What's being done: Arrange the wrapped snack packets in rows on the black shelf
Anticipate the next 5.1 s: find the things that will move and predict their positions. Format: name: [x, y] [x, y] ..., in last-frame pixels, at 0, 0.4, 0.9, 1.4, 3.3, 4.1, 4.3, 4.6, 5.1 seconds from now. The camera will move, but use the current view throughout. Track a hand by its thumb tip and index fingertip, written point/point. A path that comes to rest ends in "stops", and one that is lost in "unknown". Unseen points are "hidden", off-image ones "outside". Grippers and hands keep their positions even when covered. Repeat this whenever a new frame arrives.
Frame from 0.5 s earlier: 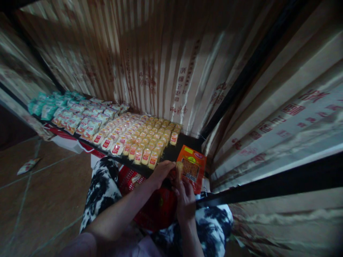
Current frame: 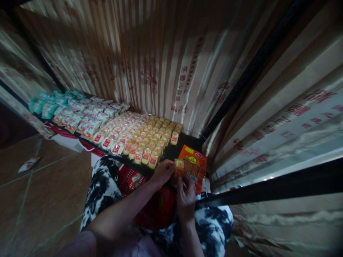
yellow snack packet with red label: [179, 169] [177, 166] [175, 160] [176, 153] [174, 138] stops
left hand: [175, 167]/[176, 167] [173, 165]/[175, 165] [171, 163]/[172, 161] [175, 160]/[176, 155] [176, 147]/[179, 147] [175, 153]/[175, 147] stops
right hand: [180, 178]/[180, 176] [178, 175]/[179, 175] [179, 166]/[178, 169] [179, 159]/[179, 161] [177, 145]/[176, 149] [181, 144]/[178, 143] stops

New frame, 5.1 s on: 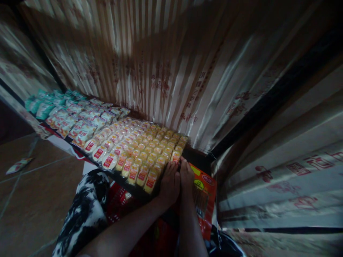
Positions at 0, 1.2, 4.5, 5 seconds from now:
left hand: [177, 174]/[179, 164] [170, 200]/[177, 193] unknown
right hand: [185, 161]/[179, 158] [177, 189]/[170, 184] unknown

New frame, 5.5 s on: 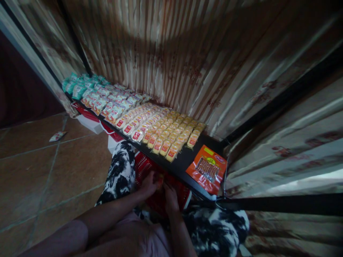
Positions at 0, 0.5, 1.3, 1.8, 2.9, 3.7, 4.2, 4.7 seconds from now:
yellow snack packet with red label: [160, 184] [158, 180] [164, 184] [166, 182] [176, 176] [182, 177] [180, 172] [180, 171]
left hand: [158, 183]/[157, 174] [155, 183]/[158, 172] [159, 179]/[158, 173] [162, 179]/[159, 180] [170, 174]/[168, 177] [176, 179]/[173, 179] [175, 170]/[174, 181] [174, 166]/[178, 179]
right hand: [164, 183]/[159, 179] [161, 182]/[158, 180] [168, 178]/[163, 175] [174, 177]/[165, 174] [177, 181]/[175, 174] unknown

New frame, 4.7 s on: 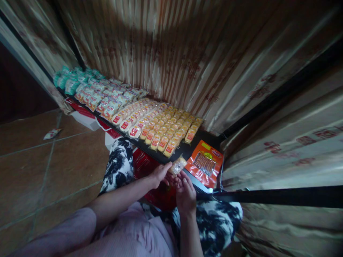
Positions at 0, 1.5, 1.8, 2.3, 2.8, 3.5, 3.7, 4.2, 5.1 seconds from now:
yellow snack packet with red label: [178, 166] [181, 164] [182, 165] [184, 167] [187, 160] [188, 153] [189, 152] [191, 146] [190, 139]
left hand: [172, 161]/[176, 174] [181, 168]/[176, 175] [180, 171]/[175, 172] [182, 175]/[177, 171] [178, 166]/[179, 163] [183, 161]/[185, 156] [183, 161]/[187, 155] [186, 152]/[189, 149] [188, 148]/[190, 145]
right hand: [183, 178]/[182, 173] [184, 177]/[182, 175] [184, 175]/[183, 171] [183, 173]/[182, 174] [188, 166]/[185, 167] [187, 160]/[186, 157] [188, 158]/[190, 154] [191, 150]/[192, 148] [190, 143]/[190, 142]

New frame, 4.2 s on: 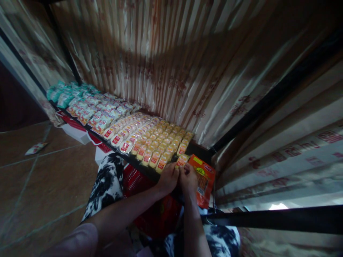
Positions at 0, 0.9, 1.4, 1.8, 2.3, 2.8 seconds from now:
yellow snack packet with red label: [182, 161] [181, 154] stops
right hand: [182, 166]/[183, 163] [181, 158]/[182, 157] [181, 157]/[183, 154] [185, 157]/[186, 154] [188, 154]/[183, 151] [191, 156]/[186, 150]

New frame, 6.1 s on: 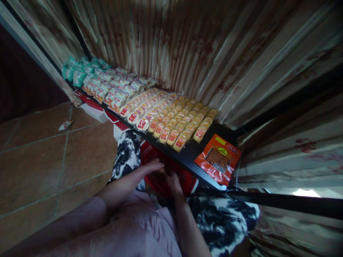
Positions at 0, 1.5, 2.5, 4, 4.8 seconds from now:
yellow snack packet with red label: hidden [174, 173] [186, 168] [191, 161] [196, 157]
right hand: [164, 171]/[162, 167] [184, 171]/[182, 181] [198, 169]/[193, 163] [197, 170]/[194, 166] [197, 167]/[195, 162]

